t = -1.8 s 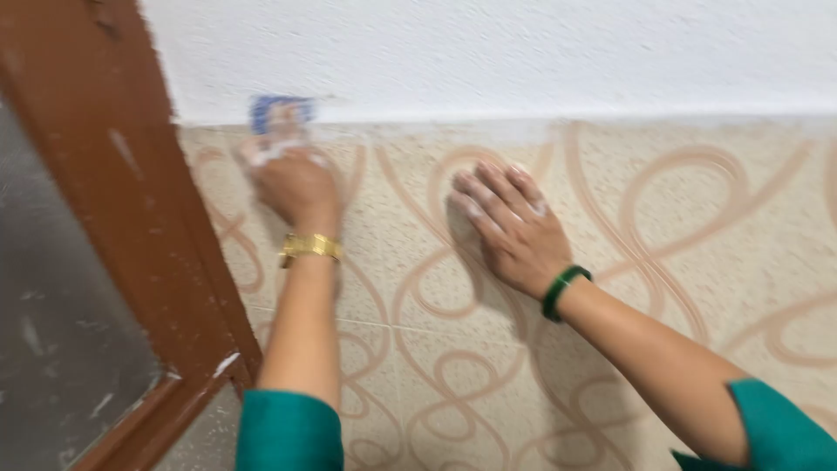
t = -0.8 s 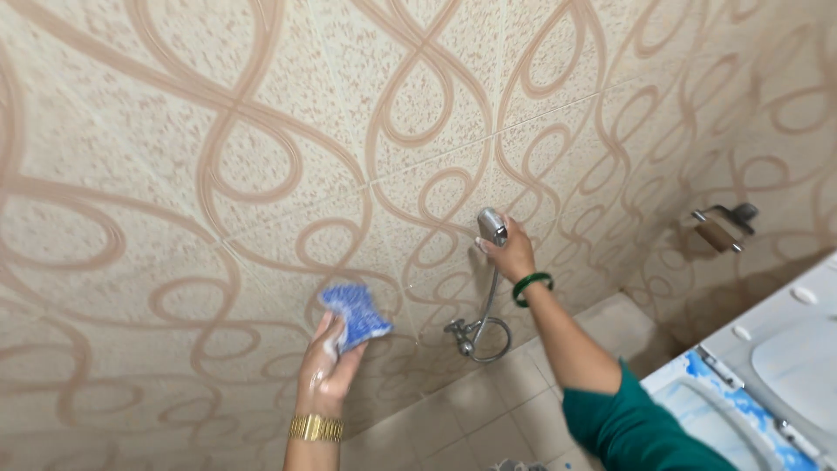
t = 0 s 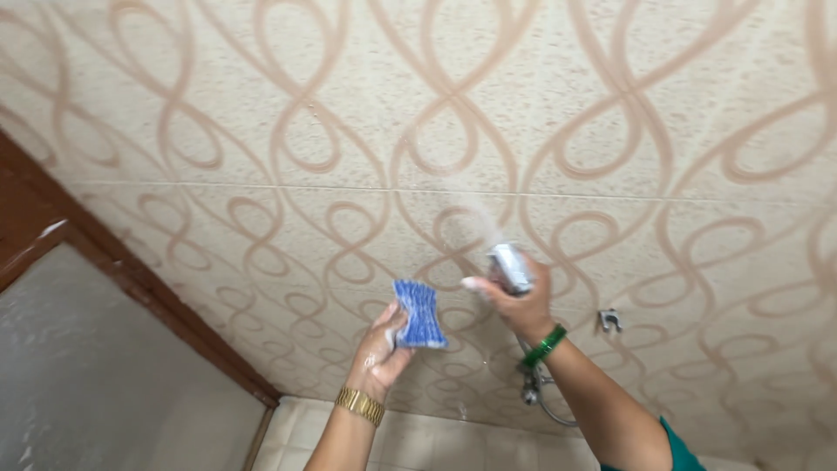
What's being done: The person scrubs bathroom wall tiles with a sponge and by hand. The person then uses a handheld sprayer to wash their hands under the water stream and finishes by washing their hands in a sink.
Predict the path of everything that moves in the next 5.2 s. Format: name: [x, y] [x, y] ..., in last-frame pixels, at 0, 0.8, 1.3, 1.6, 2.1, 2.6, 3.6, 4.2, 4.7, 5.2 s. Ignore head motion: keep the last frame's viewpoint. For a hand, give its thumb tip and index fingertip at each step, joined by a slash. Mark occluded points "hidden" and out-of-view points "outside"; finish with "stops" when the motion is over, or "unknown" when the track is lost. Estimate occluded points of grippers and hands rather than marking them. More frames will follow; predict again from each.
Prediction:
blue scrub sponge: [417, 314] [351, 408] [309, 449] outside outside [429, 409] [503, 404] [486, 402] [465, 346] outside
chrome handheld sprayer: [511, 270] [433, 326] [418, 381] [472, 373] [613, 381] [634, 395] [630, 296] [605, 274] [629, 282] [596, 297]
left hand: [405, 309]/[409, 295] [336, 409]/[338, 392] [295, 452]/[297, 436] outside/[273, 459] outside/[263, 468] [420, 408]/[422, 381] [493, 400]/[487, 375] [477, 400]/[470, 375] [456, 338]/[452, 310] outside
right hand: [470, 286]/[491, 276] [419, 347]/[445, 340] [407, 402]/[433, 396] [459, 389]/[482, 382] [574, 384]/[604, 399] [588, 393]/[608, 388] [629, 312]/[631, 289] [609, 306]/[620, 292] [641, 287]/[663, 266] [442, 22]/outside

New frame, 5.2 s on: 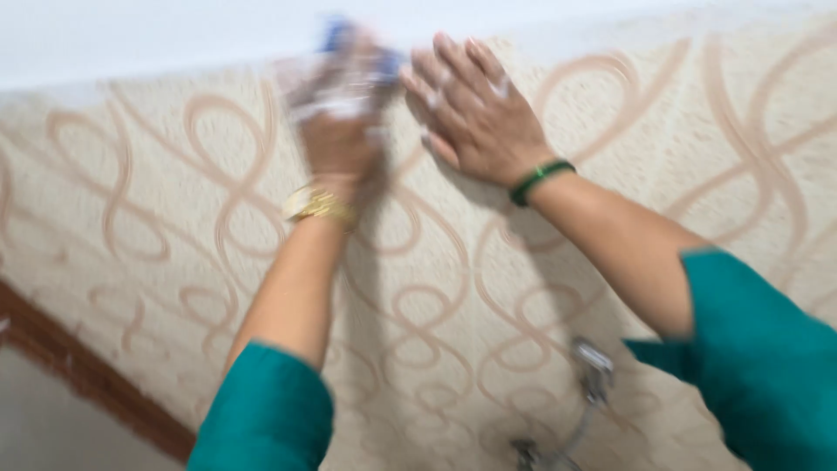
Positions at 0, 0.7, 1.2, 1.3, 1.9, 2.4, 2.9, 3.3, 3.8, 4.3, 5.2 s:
blue scrub sponge: [360, 52] [145, 139] [203, 191] [378, 188] [479, 293] [402, 255] [332, 235] [116, 238] [88, 39] [75, 33] [190, 27]
left hand: [362, 105]/[369, 56] [193, 113]/[154, 81] [211, 191]/[173, 188] [298, 182]/[266, 167] [346, 281]/[324, 268] [338, 252]/[316, 229] [295, 237]/[268, 211] [121, 253]/[73, 246] [45, 74]/outside [61, 49]/[19, 3] [188, 40]/outside
right hand: [430, 128]/[410, 67] [426, 110]/[420, 46] [405, 121]/[395, 57] [397, 126]/[381, 65] [438, 157]/[411, 102] [360, 220]/[323, 180] [323, 222]/[289, 184] [260, 207]/[232, 149] [299, 156]/[275, 97] [288, 172]/[266, 123] [397, 164]/[358, 142]

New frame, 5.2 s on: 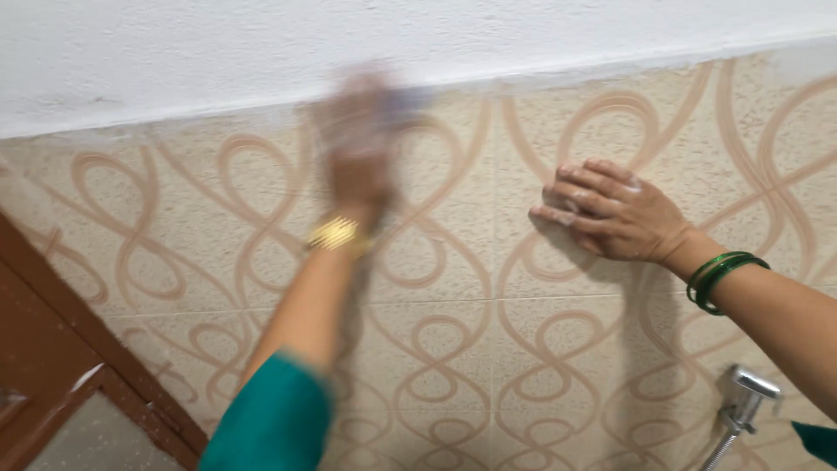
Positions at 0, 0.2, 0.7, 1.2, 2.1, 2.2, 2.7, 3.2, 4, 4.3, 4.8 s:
blue scrub sponge: [396, 106] [217, 216] [146, 242] [139, 165] [137, 242] [52, 159] [153, 203] [143, 219] [356, 182] outside outside
left hand: [385, 117]/[399, 68] [276, 187]/[251, 146] [193, 225]/[160, 212] [192, 185]/[136, 164] [145, 257]/[120, 227] [111, 197]/[67, 169] [205, 227]/[194, 203] [175, 231]/[172, 217] [331, 185]/[359, 151] [66, 188]/[4, 165] [39, 146]/outside
right hand: [560, 232]/[529, 210] [517, 237]/[496, 199] [489, 231]/[492, 176] [436, 199]/[422, 141] [272, 184]/[287, 106] [282, 174]/[295, 99] [287, 197]/[293, 137] [395, 215]/[363, 185] [399, 128]/[384, 81] [395, 161]/[379, 114] [397, 166]/[385, 116]

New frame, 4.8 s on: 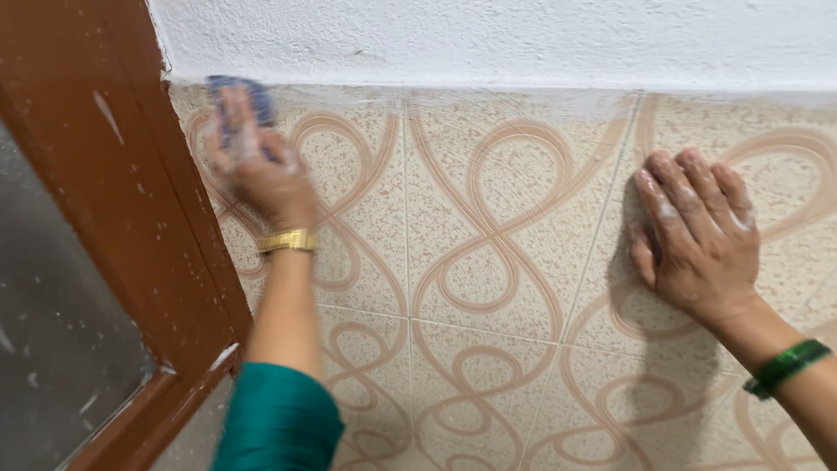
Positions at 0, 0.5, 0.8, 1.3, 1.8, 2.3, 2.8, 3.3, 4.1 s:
blue scrub sponge: [241, 103] [470, 183] [361, 140] [389, 143] [371, 168] [302, 381] [308, 376] [485, 369] [341, 297]
left hand: [278, 138]/[257, 98] [449, 242]/[451, 209] [334, 176]/[329, 161] [371, 161]/[363, 135] [357, 199]/[350, 182] [333, 364]/[316, 355] [323, 382]/[308, 366] [472, 393]/[477, 366] [418, 341]/[418, 315]
right hand: [638, 229]/[640, 174] [612, 237]/[628, 179] [606, 260]/[609, 206] [560, 275]/[571, 209] [493, 277]/[491, 224] [495, 280]/[503, 233] [505, 292]/[519, 248] [503, 293]/[508, 253] [558, 341]/[533, 324]

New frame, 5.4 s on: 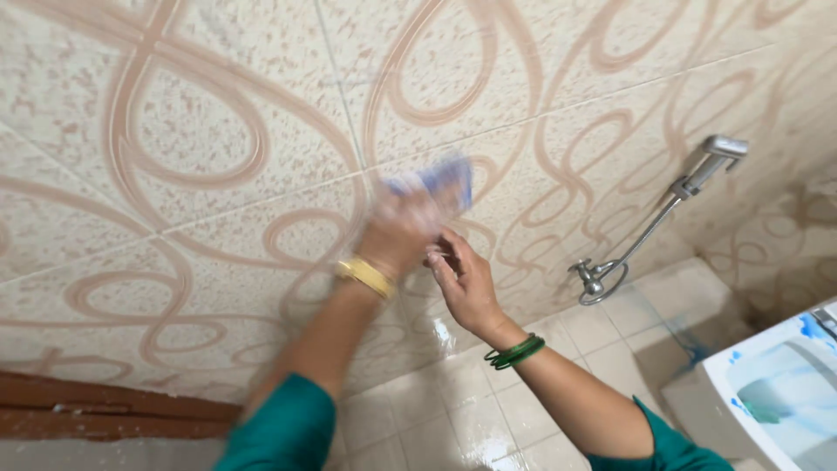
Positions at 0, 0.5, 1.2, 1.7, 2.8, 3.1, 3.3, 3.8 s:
blue scrub sponge: [434, 187] [498, 164] [489, 175] [548, 62] [566, 182] [507, 202] [535, 242] [549, 216]
left hand: [408, 219]/[429, 188] [439, 261]/[430, 199] [389, 227]/[395, 161] [451, 207]/[449, 120] [385, 201]/[397, 129] [353, 203]/[352, 135] [347, 225]/[350, 159] [347, 256]/[372, 201]
right hand: [439, 266]/[434, 254] [522, 194]/[535, 166] [507, 191]/[506, 180] [623, 78]/[616, 66] [580, 182]/[587, 167] [530, 217]/[527, 213] [544, 242]/[545, 241] [552, 226]/[551, 221]

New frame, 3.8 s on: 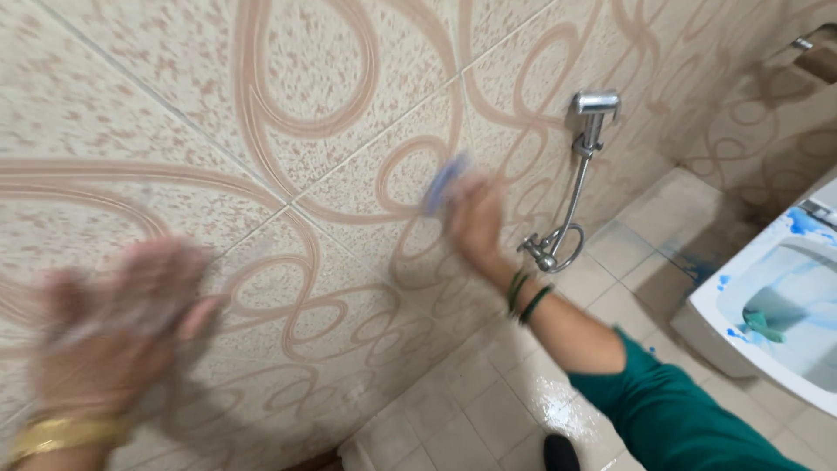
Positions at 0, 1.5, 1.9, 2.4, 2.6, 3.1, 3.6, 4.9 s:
blue scrub sponge: [446, 184] [418, 133] [309, 179] [276, 233] outside outside [291, 361] [419, 287]
chrome handheld sprayer: [595, 111] [595, 111] [595, 111] [595, 111] [595, 111] [595, 111] hidden [570, 88]
left hand: [218, 312]/[210, 249] [195, 264]/[150, 210] [157, 316]/[123, 266] [30, 293]/outside [62, 312]/outside [77, 321]/outside [258, 354]/[235, 343] [398, 246]/[405, 245]
right hand: [451, 195]/[451, 189] [430, 154]/[419, 131] [327, 175]/[288, 172] [289, 250]/[272, 228] outside outside [308, 346]/[289, 338] [538, 122]/[550, 102]

